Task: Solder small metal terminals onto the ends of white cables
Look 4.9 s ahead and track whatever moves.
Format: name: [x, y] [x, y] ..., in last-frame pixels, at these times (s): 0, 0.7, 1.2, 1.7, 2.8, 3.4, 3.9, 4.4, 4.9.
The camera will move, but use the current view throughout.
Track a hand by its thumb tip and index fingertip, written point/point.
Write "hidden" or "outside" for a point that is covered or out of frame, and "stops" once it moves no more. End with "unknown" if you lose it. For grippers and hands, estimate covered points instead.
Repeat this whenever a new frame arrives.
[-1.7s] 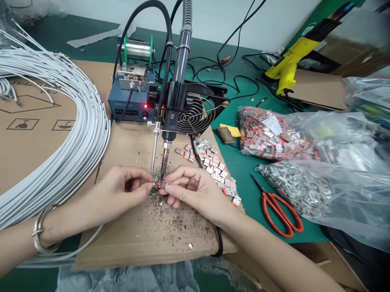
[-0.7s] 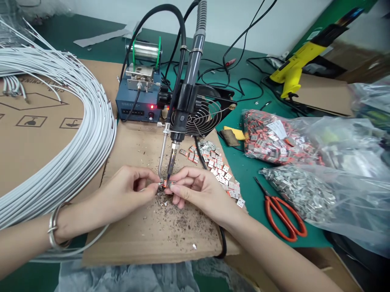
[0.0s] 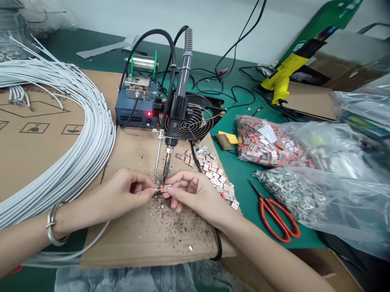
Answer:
white cable: [96, 240] [94, 242] [93, 243] [90, 245] [91, 245] stops

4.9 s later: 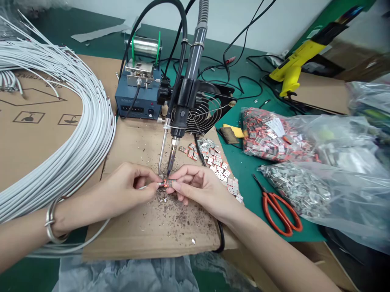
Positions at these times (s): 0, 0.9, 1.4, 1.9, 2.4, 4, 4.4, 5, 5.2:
white cable: [96, 236] [95, 236] [96, 234] [124, 238] [38, 261] [130, 243] [130, 243] hidden hidden
small metal terminal with orange end: [169, 183] [168, 185] [166, 184] [171, 212] [166, 245] [161, 240] [161, 240] hidden hidden
left hand: [158, 187]/[160, 194] [160, 188]/[161, 193] [159, 189]/[160, 195] [164, 235]/[160, 247] outside unknown
right hand: [169, 185]/[170, 182] [170, 185]/[170, 184] [168, 186]/[169, 184] [185, 234]/[185, 228] outside unknown

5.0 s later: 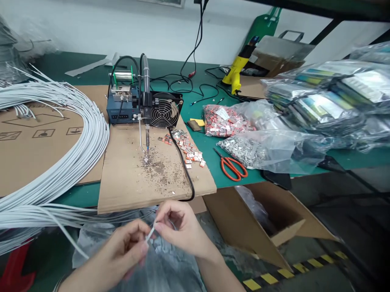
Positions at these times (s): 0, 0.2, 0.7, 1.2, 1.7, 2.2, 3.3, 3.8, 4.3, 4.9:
white cable: [73, 242] [79, 241] [76, 239] [81, 238] [81, 233] [88, 235] [87, 237] [90, 232] [123, 223] [117, 202]
small metal terminal with orange end: hidden hidden hidden hidden hidden hidden hidden hidden [198, 162] [157, 160]
left hand: [151, 236]/[149, 246] [152, 237]/[145, 245] [139, 235]/[140, 248] [141, 234]/[139, 258] [140, 229]/[143, 237] [147, 232]/[146, 243] [150, 232]/[147, 243] [150, 228]/[147, 235] [134, 202]/[128, 194] [147, 160]/[143, 162]
right hand: [153, 225]/[157, 225] [154, 221]/[163, 225] [143, 232]/[139, 236] [144, 238]/[138, 241] [145, 227]/[141, 221] [150, 214]/[160, 224] [148, 228]/[152, 231] [167, 206]/[174, 211] [196, 162]/[203, 164] [155, 161]/[158, 160]

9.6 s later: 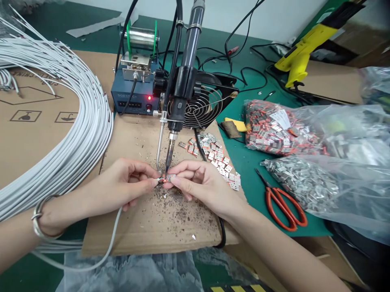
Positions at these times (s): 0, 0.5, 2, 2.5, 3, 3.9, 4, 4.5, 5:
white cable: [106, 255] [106, 256] [105, 262] [105, 260] [105, 261] [106, 259] [106, 258] [104, 261] [149, 247]
small metal terminal with orange end: [169, 177] [167, 177] [166, 179] [167, 179] [167, 179] [166, 180] [167, 180] [165, 179] [165, 220]
left hand: [162, 181]/[159, 187] [162, 183]/[159, 188] [158, 183]/[160, 186] [157, 185]/[157, 186] [157, 184]/[161, 187] [157, 184]/[160, 186] [157, 185]/[161, 187] [157, 181]/[156, 187] [168, 268]/[154, 272]
right hand: [168, 178]/[167, 177] [164, 179]/[165, 178] [167, 181]/[167, 179] [166, 180]/[168, 179] [167, 184]/[168, 180] [166, 185]/[168, 180] [168, 184]/[167, 179] [164, 185]/[166, 181] [185, 252]/[180, 248]

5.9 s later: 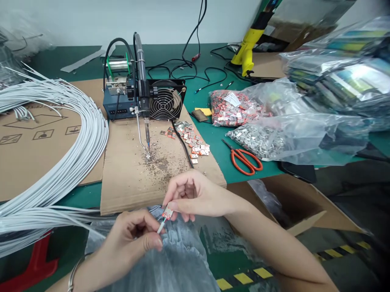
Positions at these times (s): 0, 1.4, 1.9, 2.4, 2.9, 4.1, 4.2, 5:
white cable: [94, 232] [131, 237] [131, 237] [131, 237] hidden hidden hidden hidden
small metal terminal with orange end: [168, 213] [159, 212] [159, 212] hidden hidden hidden hidden hidden
white cable: hidden [68, 164] [57, 146] [99, 165] [74, 243] [77, 237] [80, 238] [83, 232]
left hand: [168, 237]/[158, 244] [74, 165]/[65, 172] [61, 161]/[62, 159] [81, 176]/[92, 210] [157, 231]/[156, 237] [153, 230]/[155, 248] [154, 230]/[156, 246] [151, 218]/[151, 230]

